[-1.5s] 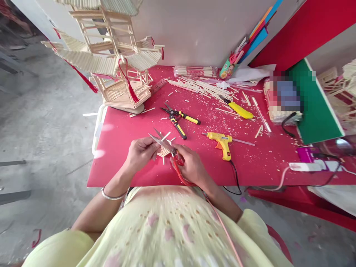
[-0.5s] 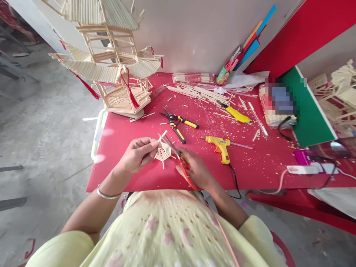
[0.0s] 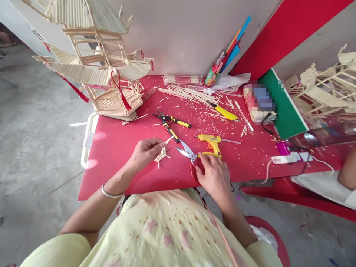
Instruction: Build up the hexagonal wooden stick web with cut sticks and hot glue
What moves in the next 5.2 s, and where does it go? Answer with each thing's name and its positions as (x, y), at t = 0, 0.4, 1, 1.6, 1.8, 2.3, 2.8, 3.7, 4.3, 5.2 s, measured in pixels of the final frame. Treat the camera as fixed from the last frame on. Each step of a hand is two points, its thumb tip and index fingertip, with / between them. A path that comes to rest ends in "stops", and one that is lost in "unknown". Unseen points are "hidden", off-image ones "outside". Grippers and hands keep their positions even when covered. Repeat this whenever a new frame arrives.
black and yellow snips: (170, 122) (170, 122) (170, 122) (166, 121) (166, 123) (173, 112) (160, 142) (159, 137) (161, 137) (158, 138)
short wooden stick: (168, 140) (168, 146) (172, 133) (155, 124) (153, 124) (146, 123) (148, 123) (148, 124) stops
left hand: (166, 144)/(165, 149) (171, 152)/(170, 157) (158, 111)/(154, 105) (157, 128)/(158, 128) (153, 129)/(152, 127) (145, 125)/(146, 125) (145, 126)/(146, 126) (149, 130)/(149, 132) (148, 127)/(148, 129) (148, 132)/(149, 135)
right hand: (198, 163)/(198, 152) (168, 147)/(172, 154) (174, 132)/(171, 136) (169, 133)/(168, 123) (172, 136)/(173, 117) (173, 115)/(174, 120) (162, 158)/(161, 142) (163, 150)/(164, 131) (163, 147)/(164, 128) (164, 151)/(164, 134)

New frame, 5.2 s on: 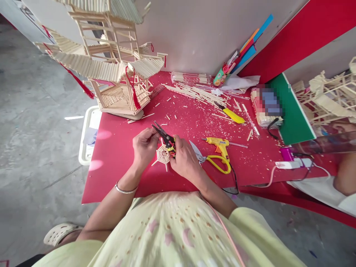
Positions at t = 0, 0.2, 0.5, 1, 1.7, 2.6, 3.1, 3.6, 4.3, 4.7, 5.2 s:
black and yellow snips: (168, 141) (168, 141) (178, 136) (187, 128) (183, 133) (172, 140) (170, 142) (171, 138) (168, 141) (175, 134) (174, 121)
short wooden stick: (159, 129) (159, 133) (159, 131) (168, 136) (166, 137) (163, 135) (163, 134) (162, 133) (160, 134) (160, 132) (158, 142)
left hand: (159, 135)/(160, 138) (162, 133)/(161, 134) (161, 130)/(155, 129) (170, 137)/(164, 135) (169, 138)/(168, 140) (166, 134)/(164, 136) (166, 136)/(165, 138) (163, 133)/(162, 132) (163, 134)/(162, 135) (163, 132)/(161, 133) (161, 143)/(158, 146)
right hand: (173, 154)/(174, 136) (171, 152)/(170, 141) (174, 145)/(175, 136) (173, 134)/(175, 129) (177, 143)/(177, 135) (175, 152)/(177, 134) (173, 153)/(172, 142) (168, 147)/(175, 131) (164, 149)/(172, 136) (168, 140)/(174, 134) (173, 133)/(178, 120)

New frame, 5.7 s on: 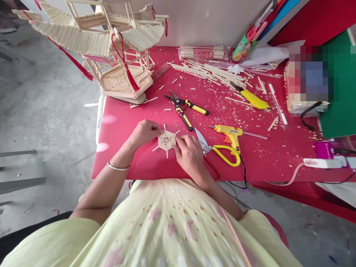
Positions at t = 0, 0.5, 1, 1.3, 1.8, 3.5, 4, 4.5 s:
right hand: (175, 145)/(174, 139) (176, 145)/(174, 139) (176, 146)/(174, 138) (176, 146)/(174, 138) (175, 146)/(174, 139) (175, 145)/(174, 138) (175, 146)/(174, 139) (235, 141)/(240, 140)

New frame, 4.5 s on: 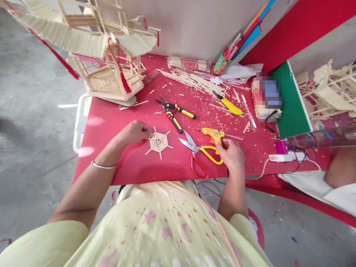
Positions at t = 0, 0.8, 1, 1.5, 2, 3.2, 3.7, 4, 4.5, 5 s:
yellow hot glue gun: (215, 136) (228, 122) (179, 128) (173, 120) (174, 120) (178, 116) (218, 128) (221, 130) stops
short wooden stick: (152, 135) (150, 128) (145, 131) (146, 123) (146, 123) (148, 126) (147, 130) (149, 133) stops
left hand: (153, 136)/(147, 138) (151, 128)/(149, 132) (150, 128)/(146, 132) (146, 122)/(139, 128) (147, 123)/(142, 127) (149, 128)/(147, 131) (150, 131)/(147, 134) (149, 134)/(147, 136) (151, 135)/(149, 137) (152, 135)/(150, 137)
right hand: (219, 142)/(222, 141) (215, 135)/(221, 136) (177, 138)/(186, 131) (174, 129)/(179, 122) (175, 129)/(179, 122) (178, 126)/(183, 118) (215, 133)/(226, 131) (174, 148)/(171, 140) (160, 153)/(158, 143) (161, 153)/(158, 143)

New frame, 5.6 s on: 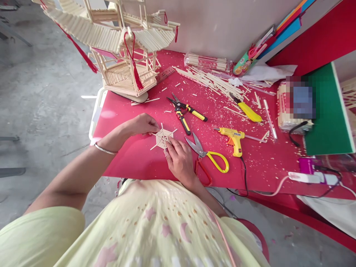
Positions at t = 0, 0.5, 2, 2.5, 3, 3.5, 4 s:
long wooden stick: hidden hidden hidden hidden (218, 87) (212, 97) (150, 127)
left hand: (159, 133)/(158, 133) (161, 132)/(159, 133) (151, 145)/(150, 145) (149, 122)/(151, 121) (161, 109)/(163, 109) (168, 110)/(170, 112) (151, 132)/(153, 127)
right hand: (166, 152)/(164, 142) (166, 152)/(164, 142) (210, 161)/(213, 154) (212, 158)/(213, 151) (217, 96)/(218, 95) (215, 103)/(213, 106) (188, 153)/(186, 149)

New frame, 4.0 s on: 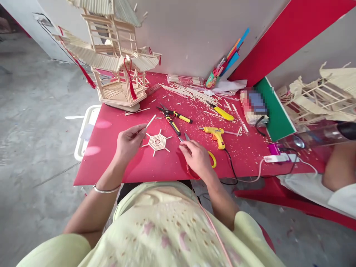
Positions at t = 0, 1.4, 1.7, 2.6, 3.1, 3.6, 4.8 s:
black and yellow snips: (171, 116) (171, 116) (171, 116) (171, 116) (171, 116) (170, 116) (165, 132)
long wooden stick: (146, 128) (136, 139) (135, 139) (135, 139) (135, 139) (132, 132) (148, 123)
left hand: (147, 131)/(148, 129) (146, 135)/(147, 137) (146, 135)/(147, 137) (146, 136)/(147, 137) (146, 135)/(147, 138) (140, 126)/(139, 129) (152, 121)/(150, 124)
right hand: (180, 147)/(179, 145) (164, 132)/(157, 130) (162, 132)/(157, 131) (162, 132)/(157, 131) (162, 132)/(157, 131) (171, 128)/(179, 115) (168, 146)/(167, 126)

